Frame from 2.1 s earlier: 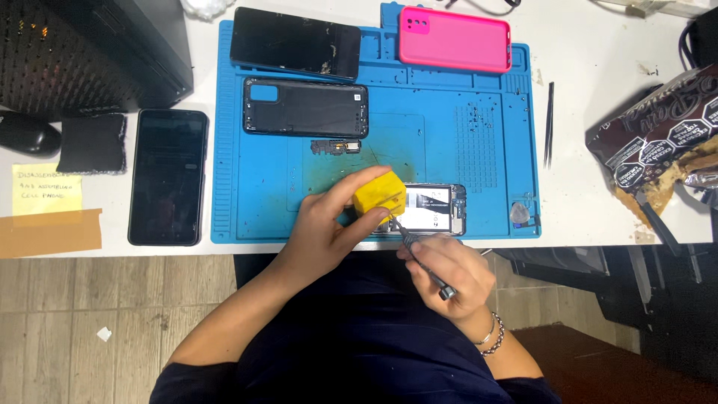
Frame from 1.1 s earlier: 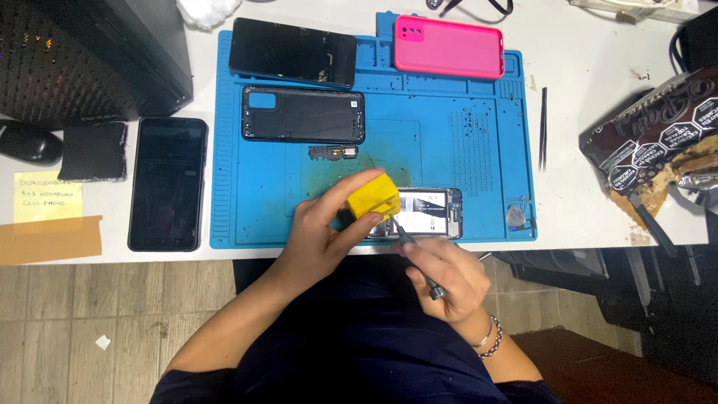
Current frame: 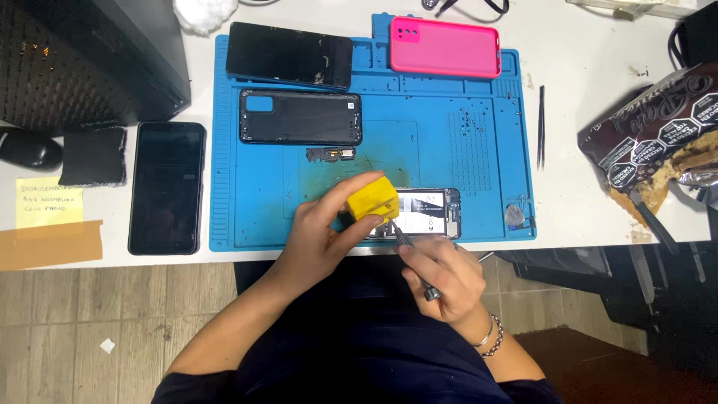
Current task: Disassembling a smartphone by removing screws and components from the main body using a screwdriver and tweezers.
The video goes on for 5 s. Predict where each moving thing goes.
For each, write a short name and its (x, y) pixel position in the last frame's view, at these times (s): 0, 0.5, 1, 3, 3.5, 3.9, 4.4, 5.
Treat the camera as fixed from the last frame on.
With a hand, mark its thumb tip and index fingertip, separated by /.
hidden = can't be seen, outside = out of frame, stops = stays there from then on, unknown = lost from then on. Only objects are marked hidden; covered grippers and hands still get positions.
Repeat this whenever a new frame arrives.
yellow magnetizer block: (372, 200) (376, 200) (375, 200) (50, 208) stops
metal precision screwdriver: (413, 261) (408, 262) (401, 274) (425, 162) (424, 163) (423, 161) (421, 162) (418, 164)
right hand: (403, 267)/(395, 254) (402, 272)/(392, 259) (395, 282)/(382, 270) (417, 166)/(416, 164) (415, 168)/(414, 165) (418, 164)/(415, 162) (415, 166)/(413, 163) (410, 170)/(408, 167)

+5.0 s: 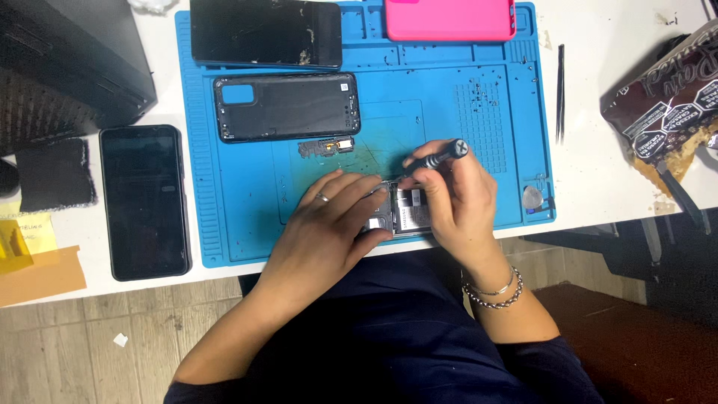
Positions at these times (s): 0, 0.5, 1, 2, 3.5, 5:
metal precision screwdriver: (432, 162) (428, 165) (413, 156) (535, 117) (522, 139) (522, 139)
black tweezers: (561, 93) (561, 93) (561, 93) (561, 93) (439, 164) (424, 167)
right hand: (422, 167)/(418, 162) (421, 170)/(413, 162) (400, 175)/(423, 131) (516, 135)/(577, 90) (417, 178)/(422, 166) (409, 173)/(406, 172)

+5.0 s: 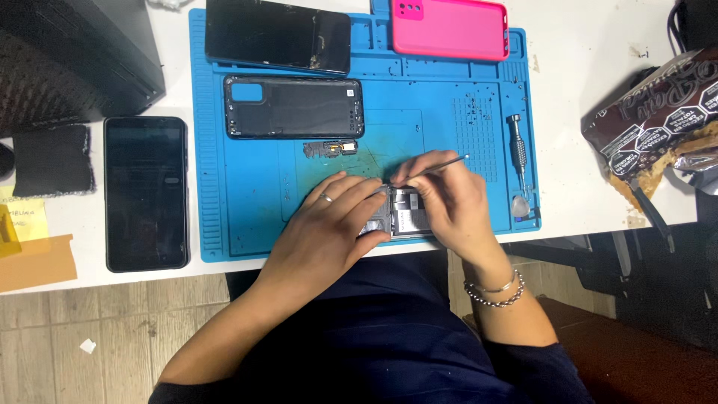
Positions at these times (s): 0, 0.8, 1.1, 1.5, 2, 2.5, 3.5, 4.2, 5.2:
black tweezers: (429, 172) (447, 152) (443, 158) (444, 157) (442, 158) (437, 169) (436, 155) (436, 154) (411, 177)
right hand: (415, 176)/(412, 176) (419, 167)/(427, 155) (416, 173)/(425, 165) (415, 172)/(426, 167) (413, 172)/(424, 168) (408, 180)/(422, 172) (412, 172)/(414, 165) (412, 172)/(417, 164) (406, 186)/(394, 186)

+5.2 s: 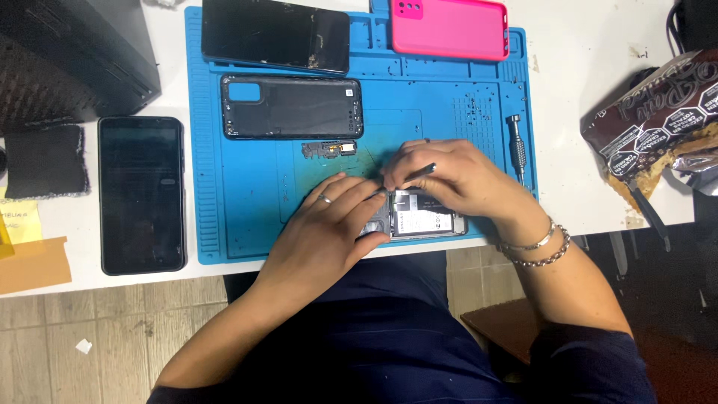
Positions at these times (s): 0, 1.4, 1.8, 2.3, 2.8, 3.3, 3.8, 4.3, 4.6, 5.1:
black tweezers: (412, 177) (442, 158) (444, 157) (425, 157) (407, 183) (447, 152) (500, 173) stops
left hand: (387, 242)/(383, 198) (387, 240)/(380, 198) (388, 241)/(380, 198) (387, 241)/(381, 199) (390, 240)/(383, 199) (390, 238)/(382, 199) (378, 196)/(387, 193) stops
right hand: (408, 187)/(394, 187) (417, 173)/(429, 164) (415, 173)/(425, 163) (407, 174)/(411, 170) (406, 186)/(393, 191) (423, 170)/(425, 160) (464, 174)/(480, 165) stops

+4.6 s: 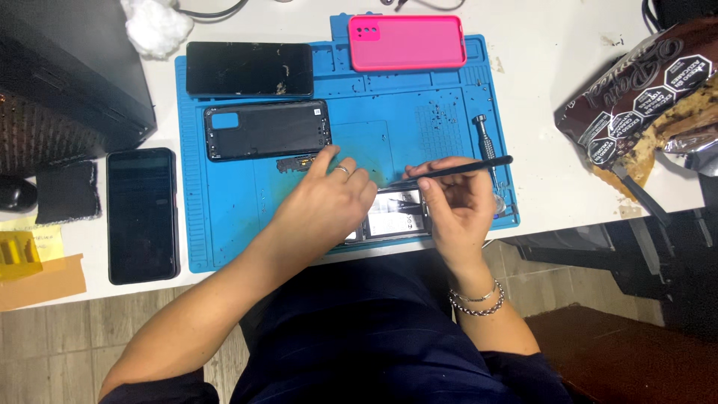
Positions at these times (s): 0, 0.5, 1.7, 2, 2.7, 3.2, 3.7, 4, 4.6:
black tweezers: (451, 171) (449, 170) (396, 205) (383, 243) (382, 246) (382, 247) (374, 246) stops
left hand: (352, 199)/(357, 196) (346, 200)/(350, 196) (350, 232)/(348, 202) stops
right hand: (419, 177)/(433, 166) (416, 177)/(429, 166) (369, 199)/(374, 198) (361, 220)/(362, 224) (358, 218)/(359, 221) (361, 219)/(361, 223) (360, 213)/(354, 220) (358, 216)/(354, 222) (359, 213)/(360, 226)

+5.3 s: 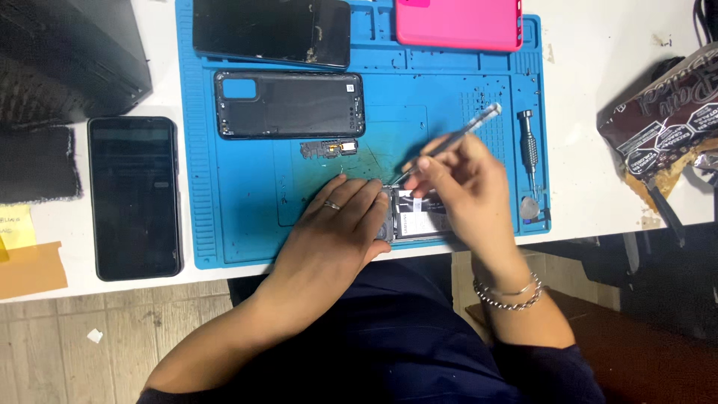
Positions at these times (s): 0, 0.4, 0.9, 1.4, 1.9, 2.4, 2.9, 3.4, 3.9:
black tweezers: (447, 145) (435, 135) (433, 135) (426, 131) (398, 152) (449, 153) (444, 167) (448, 169) (442, 172)
right hand: (420, 162)/(425, 156) (412, 152)/(416, 154) (412, 155)/(416, 157) (409, 155)/(409, 154) (393, 165)/(394, 177) (420, 170)/(422, 162) (420, 179)/(423, 175) stops

